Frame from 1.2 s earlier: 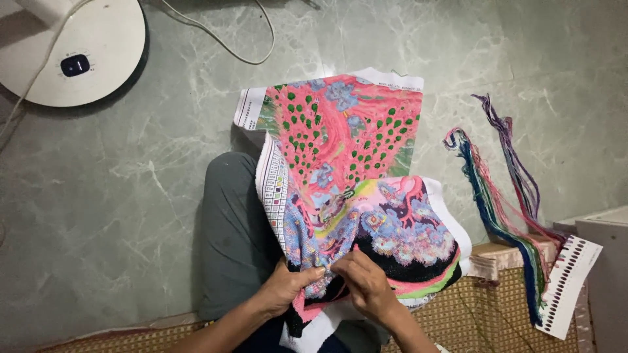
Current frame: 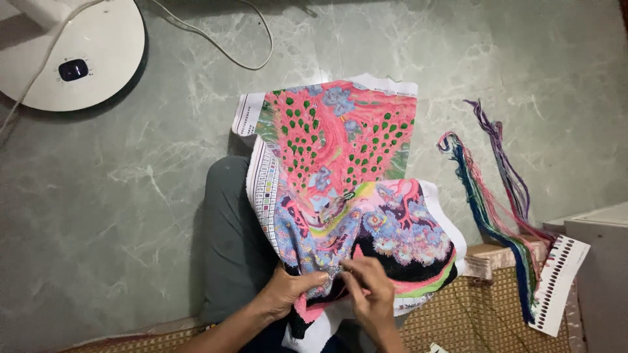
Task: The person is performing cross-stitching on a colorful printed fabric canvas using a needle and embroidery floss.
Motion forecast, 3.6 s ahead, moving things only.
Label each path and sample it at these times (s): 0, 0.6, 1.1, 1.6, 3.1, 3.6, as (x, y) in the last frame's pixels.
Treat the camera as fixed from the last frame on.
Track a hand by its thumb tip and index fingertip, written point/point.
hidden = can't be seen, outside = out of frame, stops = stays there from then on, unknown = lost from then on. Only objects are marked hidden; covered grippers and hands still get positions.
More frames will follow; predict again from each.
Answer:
embroidery needle with thread: (339, 267) (333, 272) (327, 270) (333, 268) (334, 267) (331, 264)
right hand: (344, 275)/(342, 261) (338, 281)/(337, 266) (324, 270)/(328, 268) (337, 273)/(339, 270) (341, 283)/(338, 266) (339, 284)/(333, 264)

